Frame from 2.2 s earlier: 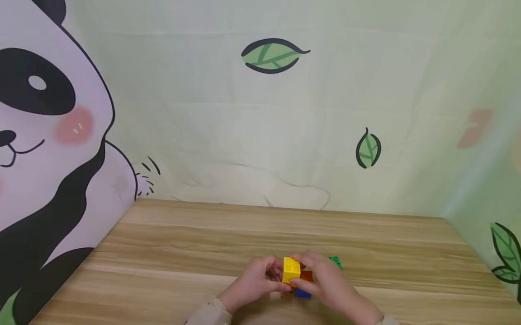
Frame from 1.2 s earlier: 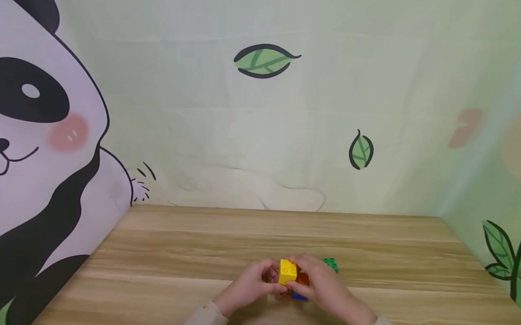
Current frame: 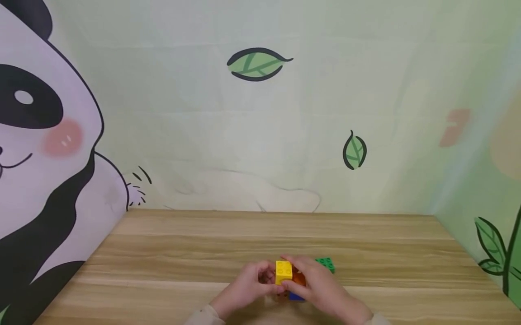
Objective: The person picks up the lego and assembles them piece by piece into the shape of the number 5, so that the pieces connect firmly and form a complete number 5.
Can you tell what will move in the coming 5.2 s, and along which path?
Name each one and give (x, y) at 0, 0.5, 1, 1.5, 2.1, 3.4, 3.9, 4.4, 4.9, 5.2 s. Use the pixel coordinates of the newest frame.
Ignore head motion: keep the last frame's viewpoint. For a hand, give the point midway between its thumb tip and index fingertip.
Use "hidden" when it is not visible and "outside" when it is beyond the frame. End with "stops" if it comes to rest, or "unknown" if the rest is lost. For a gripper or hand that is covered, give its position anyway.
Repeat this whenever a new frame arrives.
flat green lego brick: (325, 265) (325, 265) (325, 265) (325, 265) (320, 267) (319, 260) (312, 258) (296, 263) (287, 265) (286, 266)
right hand: (276, 260) (286, 251) (300, 252) (309, 254) (309, 255) (307, 253) (301, 249) (288, 254) (282, 256) (281, 257)

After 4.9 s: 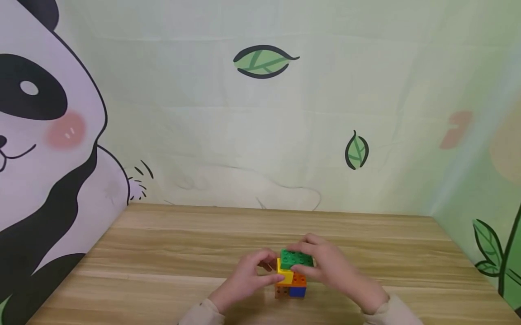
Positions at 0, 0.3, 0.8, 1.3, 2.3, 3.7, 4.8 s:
right hand: (283, 253) (282, 254) (282, 255) (281, 254) (281, 256) (284, 255) (296, 253)

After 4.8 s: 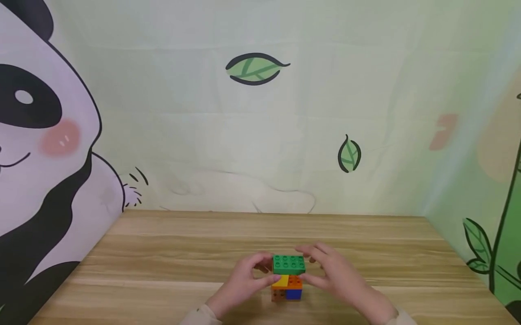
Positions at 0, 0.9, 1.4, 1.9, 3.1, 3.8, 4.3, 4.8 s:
stack of yellow, orange, blue and brown lego bricks: (287, 286) (287, 287) (287, 287) (287, 287) (284, 292) (284, 294) stops
left hand: (276, 259) (275, 255) (275, 254) (274, 254) (269, 250) (269, 255) (269, 259) (270, 262)
right hand: (290, 255) (294, 272) (290, 272) (290, 273) (290, 280) (290, 283) stops

